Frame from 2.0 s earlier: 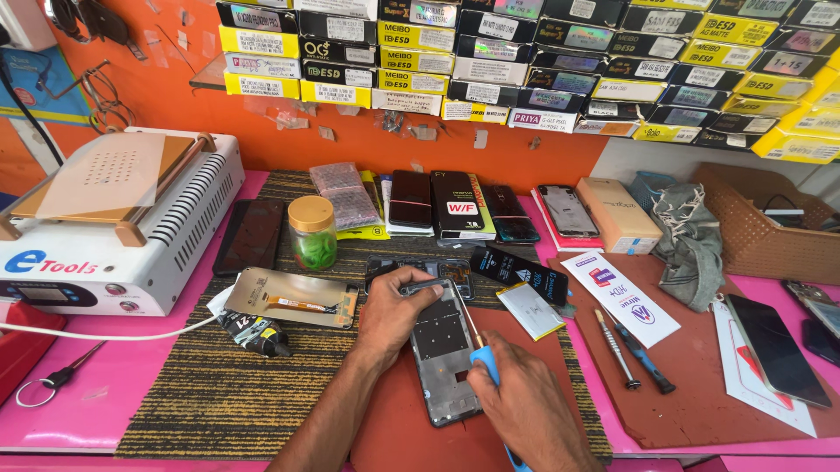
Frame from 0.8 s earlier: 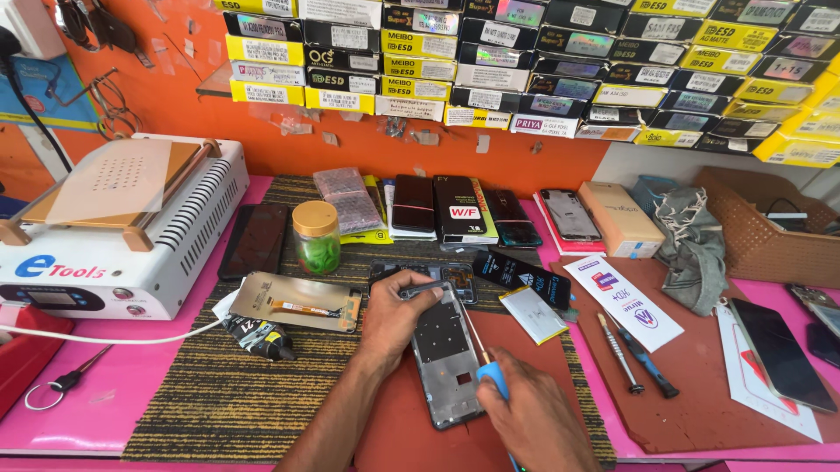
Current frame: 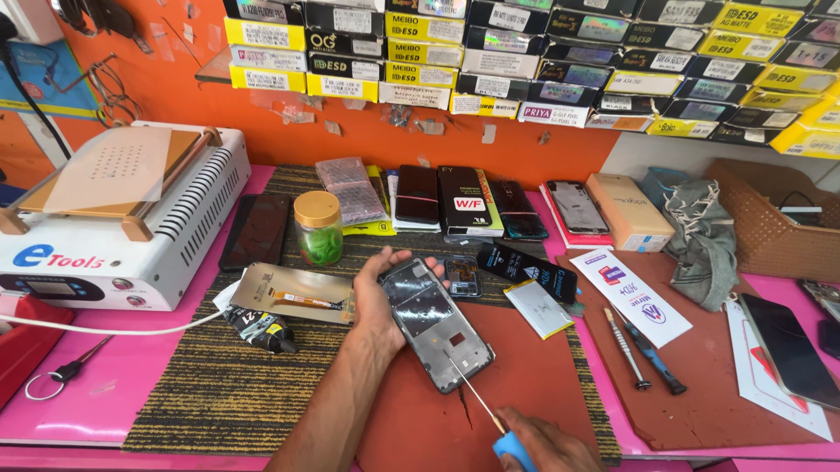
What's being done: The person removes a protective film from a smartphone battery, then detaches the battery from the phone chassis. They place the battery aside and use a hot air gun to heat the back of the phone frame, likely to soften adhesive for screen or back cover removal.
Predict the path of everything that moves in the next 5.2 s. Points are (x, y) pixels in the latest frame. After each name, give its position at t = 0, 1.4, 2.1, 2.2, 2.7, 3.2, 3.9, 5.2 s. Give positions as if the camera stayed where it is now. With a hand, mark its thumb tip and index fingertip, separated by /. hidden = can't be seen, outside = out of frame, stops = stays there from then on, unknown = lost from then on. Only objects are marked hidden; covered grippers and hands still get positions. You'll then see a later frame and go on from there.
blue electric glue remover tool with metal rod: (512, 450) (476, 459) (479, 456) (478, 456) (482, 458) (481, 457) (469, 442) (440, 410)
left hand: (386, 247)/(408, 255) (362, 247)/(402, 255) (359, 249)/(400, 255) (357, 249)/(397, 255) (355, 249)/(396, 254) (354, 251)/(394, 256) (349, 253)/(406, 243) (349, 257)/(402, 239)
right hand: (508, 451)/(506, 404) (489, 452)/(482, 424) (489, 451)/(482, 425) (487, 453)/(482, 426) (493, 461)/(486, 426) (480, 466)/(484, 420) (471, 443)/(473, 402) (436, 420)/(441, 372)

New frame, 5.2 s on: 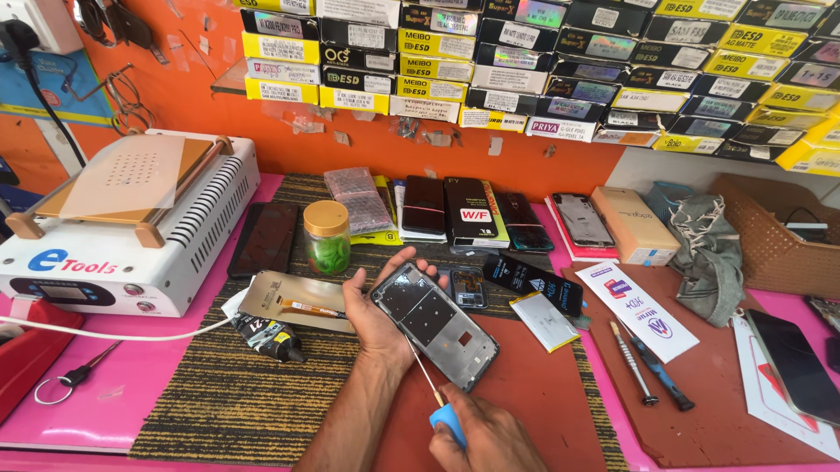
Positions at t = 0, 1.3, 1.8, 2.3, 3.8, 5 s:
gray metal phone frame: (434, 325) (433, 327) (433, 328) (433, 329) (455, 380) (465, 387)
blue electric glue remover tool with metal rod: (448, 422) (425, 405) (420, 404) (417, 404) (495, 397) (494, 429)
left hand: (360, 268)/(412, 251) (366, 270)/(418, 250) (368, 271)/(419, 251) (368, 272)/(417, 252) (438, 336)/(436, 329) (404, 283)/(408, 302)
right hand: (444, 432)/(448, 384) (424, 412)/(425, 367) (415, 409)/(425, 368) (413, 410)/(418, 368) (492, 372)/(480, 354) (486, 428)/(489, 397)

